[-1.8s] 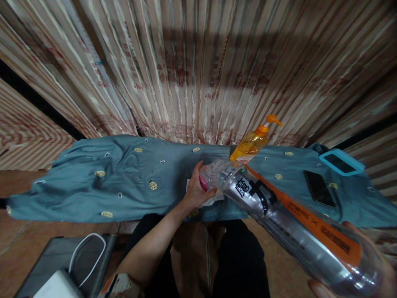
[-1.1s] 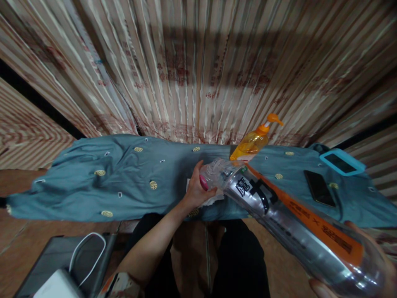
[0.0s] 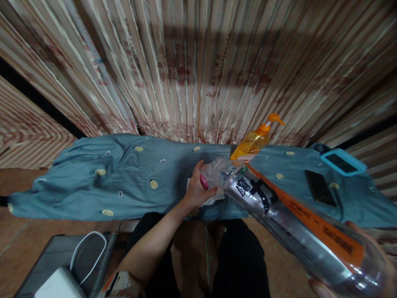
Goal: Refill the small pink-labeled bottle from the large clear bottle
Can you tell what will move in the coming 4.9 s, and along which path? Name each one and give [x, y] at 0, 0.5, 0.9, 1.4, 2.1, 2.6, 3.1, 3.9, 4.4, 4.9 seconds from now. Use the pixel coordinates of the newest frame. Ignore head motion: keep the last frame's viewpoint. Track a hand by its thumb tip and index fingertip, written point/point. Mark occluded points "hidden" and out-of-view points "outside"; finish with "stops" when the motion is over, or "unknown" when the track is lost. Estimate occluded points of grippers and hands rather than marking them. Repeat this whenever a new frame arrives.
right hand: [296, 264]/[353, 234] [296, 266]/[350, 233] [296, 264]/[350, 232] [296, 264]/[354, 233] [294, 263]/[355, 232] [295, 265]/[365, 236] [294, 264]/[360, 233] [295, 264]/[359, 234] [296, 263]/[352, 232] unknown

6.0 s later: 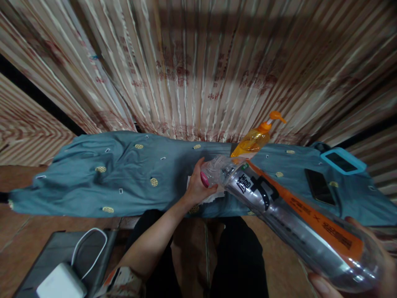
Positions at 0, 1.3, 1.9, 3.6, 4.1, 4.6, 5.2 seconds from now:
large clear bottle with silver and orange label: [303, 225] [303, 224] [303, 224] hidden [294, 218] [296, 219] [298, 221]

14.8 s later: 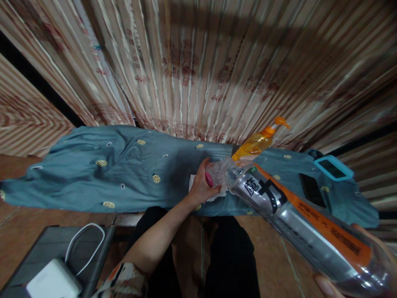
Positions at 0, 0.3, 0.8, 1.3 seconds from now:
right hand: [301, 263]/[364, 236] [299, 262]/[365, 236] [302, 263]/[369, 240] [303, 262]/[372, 238]

